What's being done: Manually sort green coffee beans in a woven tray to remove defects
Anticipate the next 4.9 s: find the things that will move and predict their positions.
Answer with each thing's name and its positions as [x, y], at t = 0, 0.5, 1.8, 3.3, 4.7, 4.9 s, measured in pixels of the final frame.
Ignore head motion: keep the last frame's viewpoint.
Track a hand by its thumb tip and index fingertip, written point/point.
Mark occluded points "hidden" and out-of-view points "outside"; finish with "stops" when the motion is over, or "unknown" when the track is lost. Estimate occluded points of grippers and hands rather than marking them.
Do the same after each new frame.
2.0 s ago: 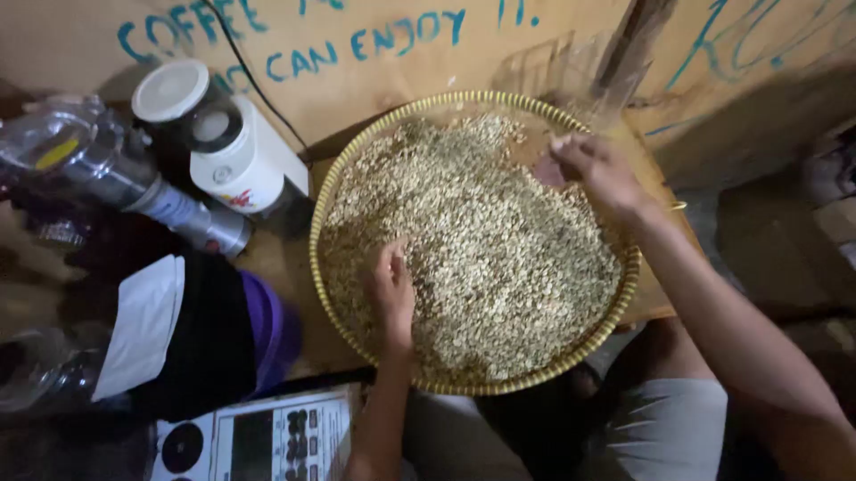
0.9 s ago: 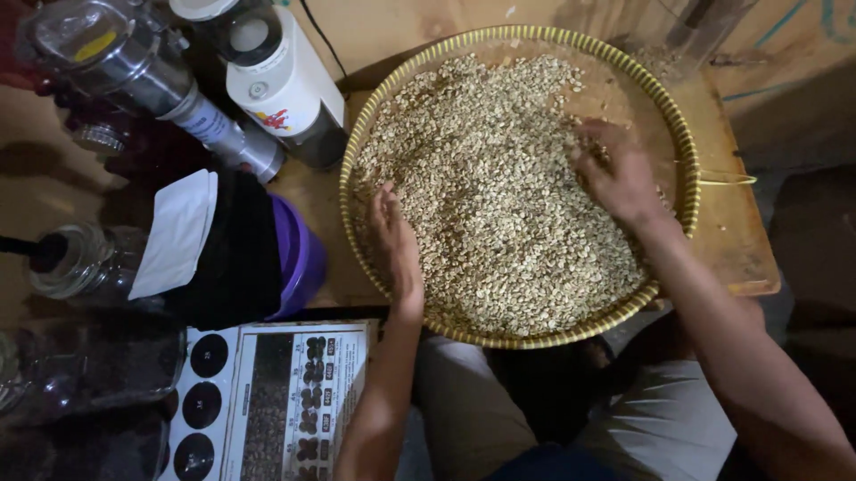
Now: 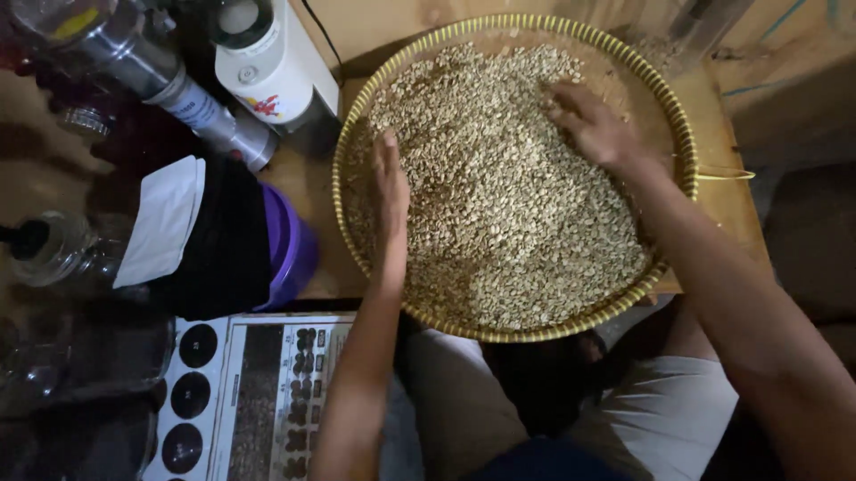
left hand: [385, 140]/[387, 124] [453, 158]/[482, 168] [441, 184]/[463, 174] [472, 239]/[477, 231] [492, 249]/[494, 244] [501, 256]/[502, 252]
right hand: [552, 105]/[542, 83] [521, 150]/[502, 160] [532, 177]/[531, 172] [509, 261]/[508, 248] [557, 219]/[534, 215] [543, 240]/[534, 226]

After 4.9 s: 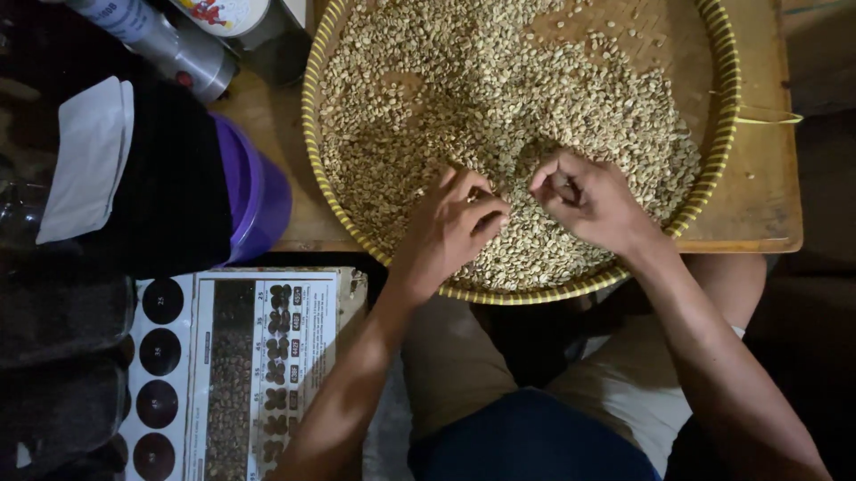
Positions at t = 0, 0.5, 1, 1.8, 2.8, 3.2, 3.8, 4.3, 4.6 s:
left hand: [498, 218]/[500, 214] [492, 215]/[499, 210] [470, 197]/[481, 189] [484, 211]/[480, 207] [500, 201]/[493, 192] [507, 197]/[501, 189] [532, 227]/[534, 223] [543, 226]/[540, 223] [541, 224]/[541, 220]
right hand: [547, 199]/[539, 183] [546, 204]/[533, 185] [548, 204]/[540, 186] [552, 187]/[544, 174] [549, 193]/[541, 176] [543, 193]/[534, 178] [607, 142]/[597, 159] [600, 150]/[590, 165] [579, 147]/[586, 184]

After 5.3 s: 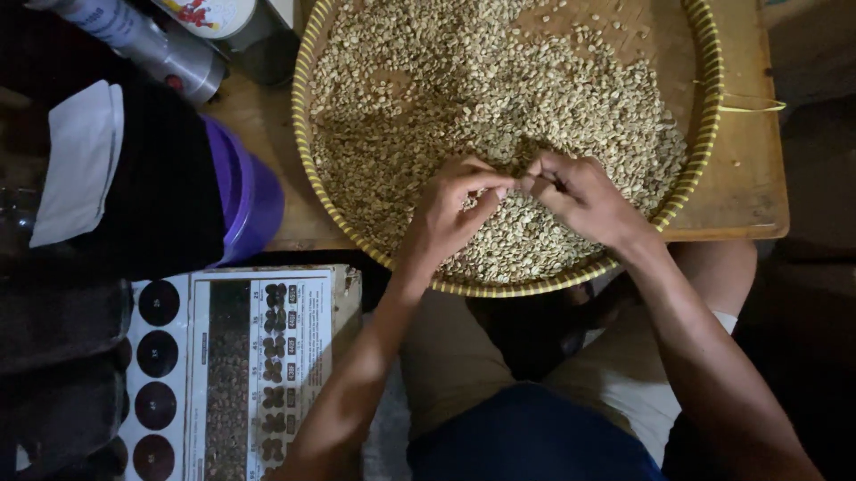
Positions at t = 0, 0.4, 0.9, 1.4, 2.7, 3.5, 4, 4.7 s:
left hand: [498, 195]/[507, 190] [484, 217]/[482, 212] [476, 196]/[478, 189] [443, 164]/[449, 155] [457, 187]/[465, 171] [454, 180]/[456, 165] [460, 182]/[460, 177] [490, 198]/[494, 191]
right hand: [530, 187]/[532, 194] [620, 120]/[612, 150] [599, 125]/[599, 145] [604, 130]/[594, 127] [499, 179]/[490, 157] [487, 197]/[481, 168] [533, 160]/[548, 163] [525, 180]/[523, 162]

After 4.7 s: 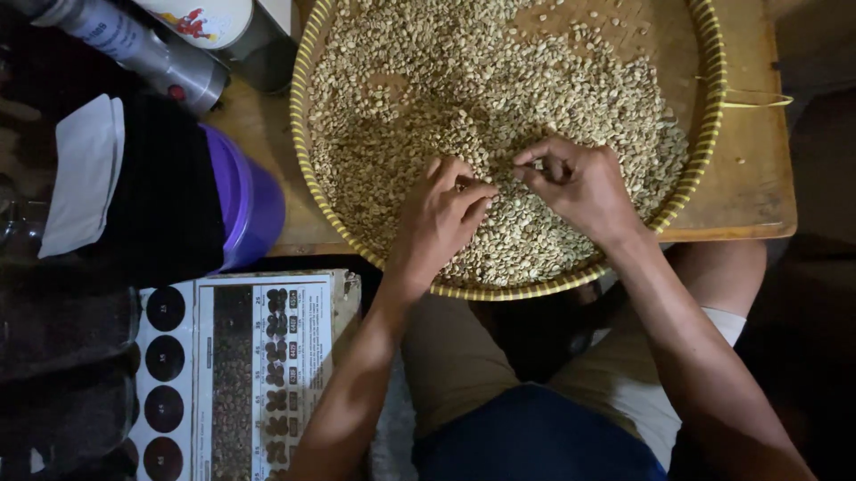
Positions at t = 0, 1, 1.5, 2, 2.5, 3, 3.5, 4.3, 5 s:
left hand: [487, 202]/[491, 195] [466, 181]/[465, 174] [476, 191]/[478, 180] [486, 195]/[488, 188] [442, 163]/[446, 165] [274, 110]/[277, 120] [278, 129]/[296, 141] [423, 200]/[428, 186] [451, 215]/[449, 191]
right hand: [521, 184]/[518, 166] [501, 197]/[495, 188] [503, 198]/[497, 189] [498, 198]/[492, 185] [505, 195]/[504, 168] [518, 183]/[510, 169] [503, 215]/[490, 203] [498, 208]/[492, 200] [500, 178]/[486, 182]

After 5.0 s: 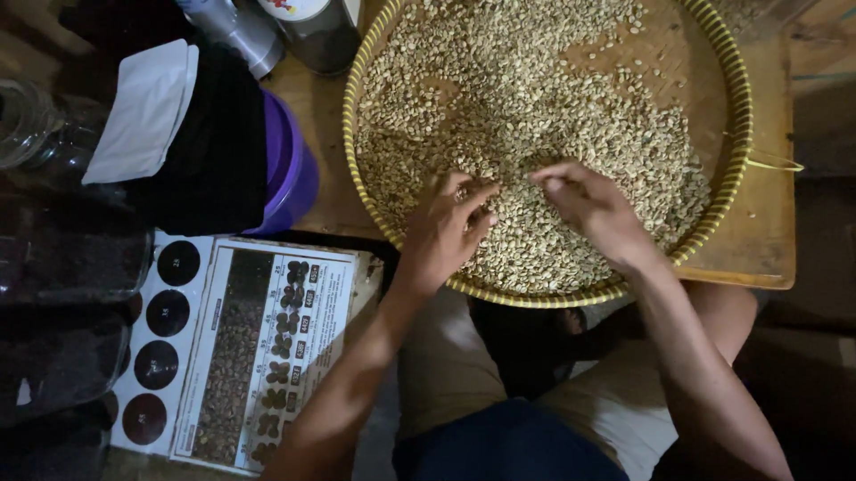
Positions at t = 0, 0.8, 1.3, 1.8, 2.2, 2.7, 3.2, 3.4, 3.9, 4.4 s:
left hand: [490, 214]/[493, 192] [475, 195]/[483, 179] [464, 179]/[475, 163] [485, 181]/[494, 172] [483, 197]/[486, 193] [492, 209]/[497, 203] [502, 183]/[515, 163] [520, 175]/[522, 154] [504, 181]/[513, 171] [469, 168]/[484, 151]
right hand: [550, 185]/[533, 188] [548, 179]/[530, 156] [567, 174]/[558, 149] [566, 180]/[555, 164] [568, 185]/[563, 174] [570, 187]/[564, 173] [620, 160]/[615, 144] [629, 159]/[629, 141] [571, 175]/[561, 157] [601, 163]/[598, 136]

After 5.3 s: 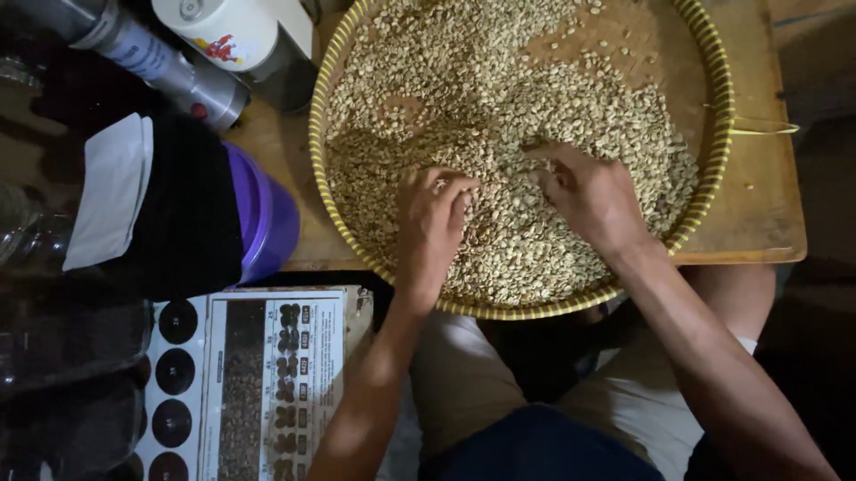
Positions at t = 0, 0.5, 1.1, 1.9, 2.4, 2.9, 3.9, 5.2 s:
left hand: [463, 197]/[475, 185] [458, 197]/[473, 187] [476, 196]/[477, 176] [453, 190]/[454, 179] [507, 300]/[492, 232] [447, 200]/[449, 186] [456, 213]/[461, 206] [465, 253]/[462, 224]
right hand: [527, 195]/[517, 170] [513, 224]/[495, 214] [500, 264]/[508, 222] [526, 287]/[531, 242] [516, 181]/[543, 180] [534, 190]/[542, 184] [495, 242]/[492, 235] [546, 174]/[555, 222]

